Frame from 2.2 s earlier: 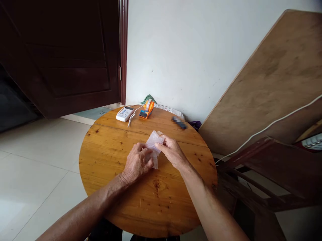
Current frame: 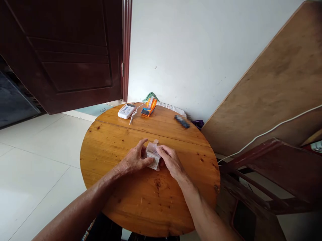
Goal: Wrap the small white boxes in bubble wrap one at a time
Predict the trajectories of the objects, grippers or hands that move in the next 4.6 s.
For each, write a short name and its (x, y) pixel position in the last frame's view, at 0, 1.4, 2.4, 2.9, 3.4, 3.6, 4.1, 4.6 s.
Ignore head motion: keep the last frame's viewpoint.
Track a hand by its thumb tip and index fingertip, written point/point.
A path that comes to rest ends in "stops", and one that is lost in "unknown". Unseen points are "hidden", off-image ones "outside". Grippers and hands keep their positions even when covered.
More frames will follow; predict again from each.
left hand: (152, 159)/(149, 140) (155, 158)/(150, 138) (149, 157)/(151, 149) (150, 157)/(151, 149) (151, 156)/(150, 149) (151, 155)/(150, 149) (152, 155)/(150, 152) (152, 154)/(150, 152)
right hand: (156, 147)/(155, 153) (153, 143)/(152, 147) (155, 143)/(152, 145) (156, 147)/(153, 150) (156, 153)/(151, 153) (156, 155)/(151, 154) (156, 156)/(151, 156) (155, 153)/(151, 153)

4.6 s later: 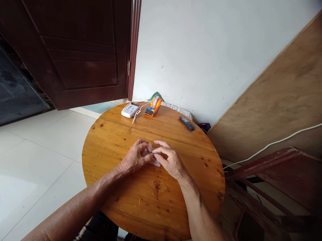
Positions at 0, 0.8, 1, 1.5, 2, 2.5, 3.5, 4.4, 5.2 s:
pink bubble wrap sheet: (152, 159) (153, 157) (153, 157) (153, 157) (151, 155) (151, 156) (157, 156) (159, 151) (158, 149)
small white box: hidden (153, 156) (153, 156) (153, 156) (151, 155) (152, 154) (153, 165) (156, 158) (156, 158)
left hand: (153, 155)/(152, 153) (147, 154)/(149, 151) (147, 152)/(149, 150) (150, 154)/(152, 152) (144, 147)/(144, 145) (144, 150)/(146, 144) (151, 156)/(152, 143) (153, 149)/(150, 141) (138, 141)/(139, 133)
right hand: (156, 154)/(152, 154) (161, 149)/(158, 150) (160, 151)/(157, 151) (161, 151)/(160, 153) (161, 152)/(159, 153) (158, 158)/(155, 154) (164, 121)/(164, 124) (173, 148)/(172, 152) (182, 148)/(180, 146)

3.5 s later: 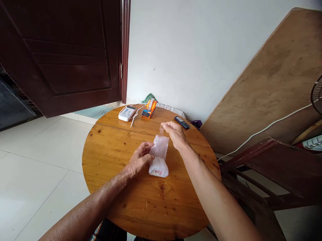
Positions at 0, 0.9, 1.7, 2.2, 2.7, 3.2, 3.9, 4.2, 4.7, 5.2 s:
pink bubble wrap sheet: (159, 157) (160, 153) (159, 151) (158, 150) (158, 163) (155, 162) stops
small white box: (158, 168) (160, 161) (160, 161) (160, 161) (158, 160) (196, 156) (197, 157) (197, 157) (195, 154) (193, 153)
left hand: (153, 158)/(153, 146) (154, 152)/(150, 144) (139, 145)/(139, 137) (144, 143)/(145, 149) (153, 171)/(156, 147) (163, 182)/(157, 150) (161, 178)/(154, 151) (162, 183)/(158, 153) (154, 183)/(155, 165) (161, 181)/(158, 165)
right hand: (162, 123)/(161, 126) (172, 148)/(171, 152) (181, 148)/(179, 145) (171, 169)/(164, 166) (163, 165)/(161, 153) (197, 160)/(199, 150) (162, 162)/(161, 153) (185, 175)/(180, 170) (192, 156)/(202, 147) (191, 157)/(195, 149)

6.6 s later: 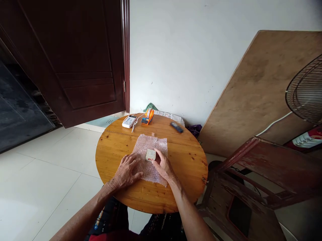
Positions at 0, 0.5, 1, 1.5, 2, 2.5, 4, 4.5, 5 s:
pink bubble wrap sheet: (150, 159) (150, 157) (150, 151) (150, 148) (151, 151) (151, 151) (152, 149) (156, 147) (159, 153)
small white box: (150, 155) (151, 155) (151, 155) (153, 154) (153, 157) (153, 157) hidden hidden (160, 159)
left hand: (142, 173)/(141, 159) (136, 181)/(142, 172) (145, 165)/(146, 165) (148, 154)/(149, 154) (149, 156)/(148, 156) (149, 155)/(148, 155) (139, 155)/(138, 155) (149, 154)/(149, 154) (150, 160)/(150, 161)
right hand: (154, 161)/(153, 148) (158, 183)/(152, 167) (161, 164)/(158, 167) (159, 153)/(160, 157) (159, 155)/(160, 161) (163, 157)/(159, 155) (153, 160)/(149, 158) (155, 161)/(151, 157) (171, 163)/(172, 159)

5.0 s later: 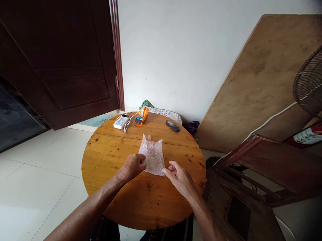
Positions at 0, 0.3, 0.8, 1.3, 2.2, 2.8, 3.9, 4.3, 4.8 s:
pink bubble wrap sheet: (152, 157) (152, 156) (149, 150) (147, 150) (147, 151) (148, 152) (146, 151) (145, 157) (145, 166)
left hand: (142, 165)/(142, 167) (144, 165)/(146, 163) (146, 163)/(147, 163) (145, 165)/(148, 154) (145, 164)/(146, 161) (145, 164)/(147, 163) (144, 163)/(145, 163) (143, 163)/(142, 160) (143, 168)/(148, 160)
right hand: (166, 168)/(167, 162) (158, 163)/(164, 154) (149, 157)/(151, 149) (151, 164)/(146, 153) (153, 147)/(149, 149) (153, 145)/(152, 137) (147, 143)/(149, 144) (147, 154)/(148, 156) (148, 169)/(145, 170)

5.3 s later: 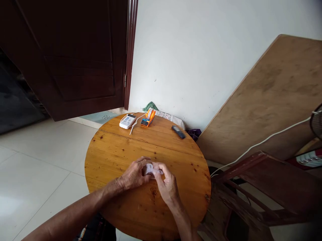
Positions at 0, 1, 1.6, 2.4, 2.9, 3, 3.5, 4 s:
pink bubble wrap sheet: (151, 170) (151, 162) stops
left hand: (150, 174)/(153, 165) (151, 162)/(148, 146) stops
right hand: (156, 169)/(154, 170) (152, 159)/(155, 149) (154, 152)/(154, 150) (153, 153)/(154, 149) (154, 158)/(151, 149) (154, 158)/(151, 152) (154, 158)/(150, 154) (151, 158)/(151, 149)

